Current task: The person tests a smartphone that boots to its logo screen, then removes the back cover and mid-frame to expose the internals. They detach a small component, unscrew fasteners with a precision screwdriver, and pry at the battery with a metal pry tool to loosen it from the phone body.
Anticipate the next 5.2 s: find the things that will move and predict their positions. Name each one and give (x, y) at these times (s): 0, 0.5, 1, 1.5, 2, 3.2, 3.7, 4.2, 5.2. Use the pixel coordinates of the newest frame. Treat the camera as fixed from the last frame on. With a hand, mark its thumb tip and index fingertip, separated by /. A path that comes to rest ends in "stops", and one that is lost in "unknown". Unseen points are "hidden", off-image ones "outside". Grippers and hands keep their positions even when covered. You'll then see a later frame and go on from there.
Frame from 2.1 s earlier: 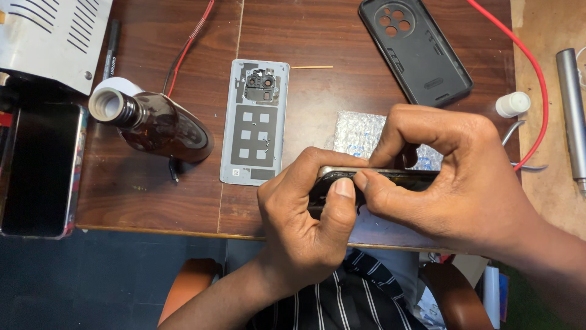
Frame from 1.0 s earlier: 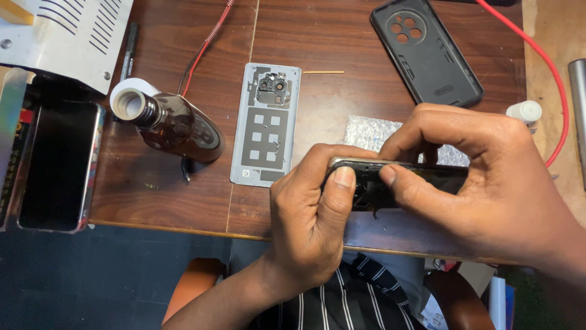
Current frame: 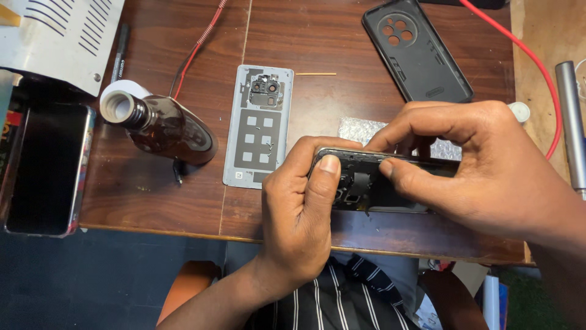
opened smartphone with exposed battery: (389, 183) (382, 176) (371, 159) (362, 166) (371, 171) stops
red charging cable: (548, 75) (548, 76) (511, 67) (495, 80) (505, 88) (485, 71) stops
left hand: (331, 158)/(359, 153) (326, 151)/(355, 149) (311, 132)/(337, 127) (318, 143)/(337, 128) (343, 145)/(336, 130) (293, 199)/(302, 176) (295, 185)/(302, 175) (284, 198)/(293, 173) (341, 192)/(327, 141)
right hand: (387, 171)/(376, 159) (393, 151)/(380, 132) (433, 215)/(441, 195) (394, 238)/(404, 213) (395, 241)/(400, 217) (353, 221)/(352, 196) (352, 222)/(354, 193) (360, 219)/(362, 187) (349, 207)/(352, 143)

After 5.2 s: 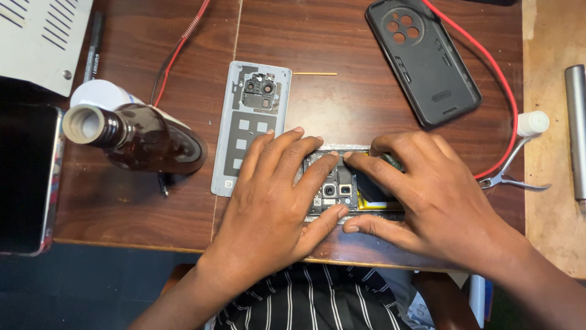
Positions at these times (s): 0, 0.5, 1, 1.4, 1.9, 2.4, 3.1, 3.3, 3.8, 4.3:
silver pen-style precision screwdriver: (579, 136) (579, 136) (579, 136) (579, 136) (579, 136) (565, 121) (424, 176) (381, 170) (395, 162) (490, 189)
left hand: (344, 211)/(330, 155) (344, 211)/(328, 154) (344, 212)/(331, 155) (341, 212)/(329, 155) (369, 221)/(363, 156) (333, 252)/(326, 201) (215, 206)/(217, 188) (212, 208)/(214, 189) (225, 213)/(216, 188) (313, 218)/(303, 198)
right hand: (353, 227)/(357, 156) (361, 229)/(366, 171) (357, 252)/(364, 193) (350, 265)/(362, 196) outside (554, 145)/(559, 156) (333, 194)/(347, 166) (296, 192)/(305, 164) (310, 184)/(319, 155) (398, 195)/(408, 169)

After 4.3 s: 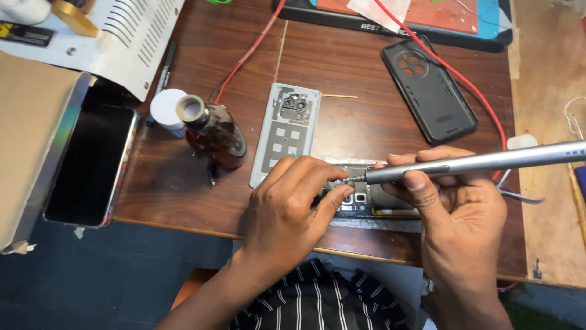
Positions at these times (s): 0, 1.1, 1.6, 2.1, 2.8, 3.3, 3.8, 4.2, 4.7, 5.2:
silver pen-style precision screwdriver: (481, 162) (494, 151) (475, 148) (454, 125) (453, 123) (484, 131) (501, 174) (494, 176) (493, 179) (492, 181)
left hand: (347, 192)/(339, 175) (337, 175)/(335, 153) (331, 173)/(332, 155) (301, 162)/(302, 140) (299, 167)/(288, 166) (302, 156)/(293, 156) (361, 186)/(351, 172) (370, 199)/(358, 180) (374, 206)/(358, 188) (374, 208)/(357, 192)
right hand: (414, 174)/(421, 156) (428, 164)/(445, 142) (409, 165)/(424, 143) (387, 166)/(396, 140) (387, 165)/(394, 141) (415, 155)/(425, 132) (467, 175)/(477, 158) (450, 184)/(453, 170) (452, 187)/(452, 175) (454, 190)/(448, 178)

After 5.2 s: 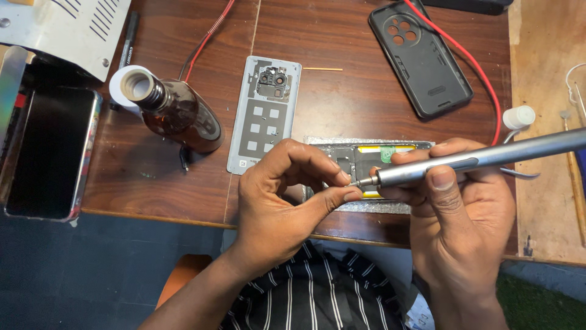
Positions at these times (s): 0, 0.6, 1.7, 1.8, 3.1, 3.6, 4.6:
silver pen-style precision screwdriver: (483, 158) (465, 163) (416, 200) (413, 204) outside outside (507, 237)
left hand: (352, 192)/(333, 175) (361, 200)/(342, 178) (237, 227)/(235, 217) (240, 247)/(240, 236) (251, 241)/(253, 230) (257, 232)/(261, 230) (366, 226)/(357, 213)
right hand: (440, 170)/(435, 156) (443, 173)/(430, 157) (422, 214)/(422, 195) (421, 215)/(415, 198) outside/(358, 323) outside/(378, 329) (465, 235)/(472, 217)

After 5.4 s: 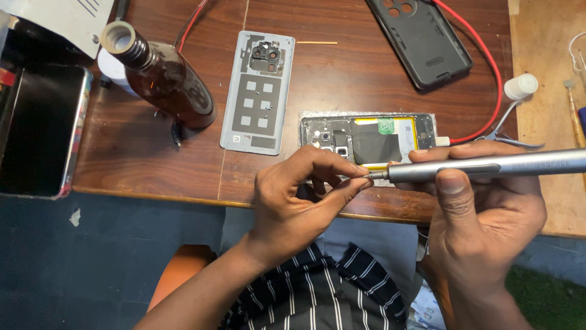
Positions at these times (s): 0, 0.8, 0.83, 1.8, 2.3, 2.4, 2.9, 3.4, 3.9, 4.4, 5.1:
opened smartphone with exposed battery: (368, 142) (368, 144) (368, 143) (374, 112) (372, 91) stops
silver pen-style precision screwdriver: (490, 167) (474, 159) (473, 158) (517, 94) outside outside outside outside outside (495, 9) (479, 22)
bubble wrap sheet: (375, 182) (371, 181) (370, 181) (380, 149) (385, 129) stops
black phone case: (418, 33) (418, 33) (418, 33) (418, 33) (428, 19) stops
red charging cable: (487, 53) (487, 53) (487, 53) (497, 33) outside outside stops
left hand: (361, 181)/(352, 171) (340, 197)/(336, 129) (338, 195)/(334, 126) (344, 147)/(341, 86) (351, 123)/(344, 69) (349, 123)/(342, 70) (351, 117)/(351, 59) (358, 111)/(350, 89) (359, 105)/(350, 94) (357, 114)/(353, 95) (348, 108)/(352, 98)
right hand: (446, 168)/(451, 157) (402, 167)/(419, 146) (400, 166)/(416, 146) (417, 119)/(435, 97) (430, 38)/(435, 18) (416, 39)/(421, 20) (405, 53)/(411, 34) (414, 52)/(417, 34) (416, 55)/(421, 35) (400, 74)/(410, 49) (392, 83)/(402, 54)

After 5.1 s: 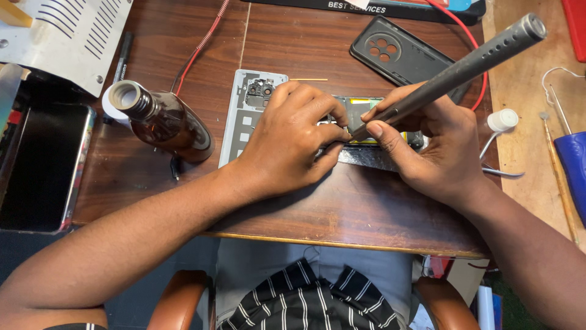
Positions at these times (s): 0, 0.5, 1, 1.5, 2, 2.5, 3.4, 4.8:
left hand: (337, 148)/(341, 140) (332, 152)/(340, 113) (334, 152)/(340, 103) (335, 152)/(339, 104) (335, 152)/(338, 104) (334, 151)/(337, 104) (335, 154)/(335, 137) (335, 154)/(334, 116)

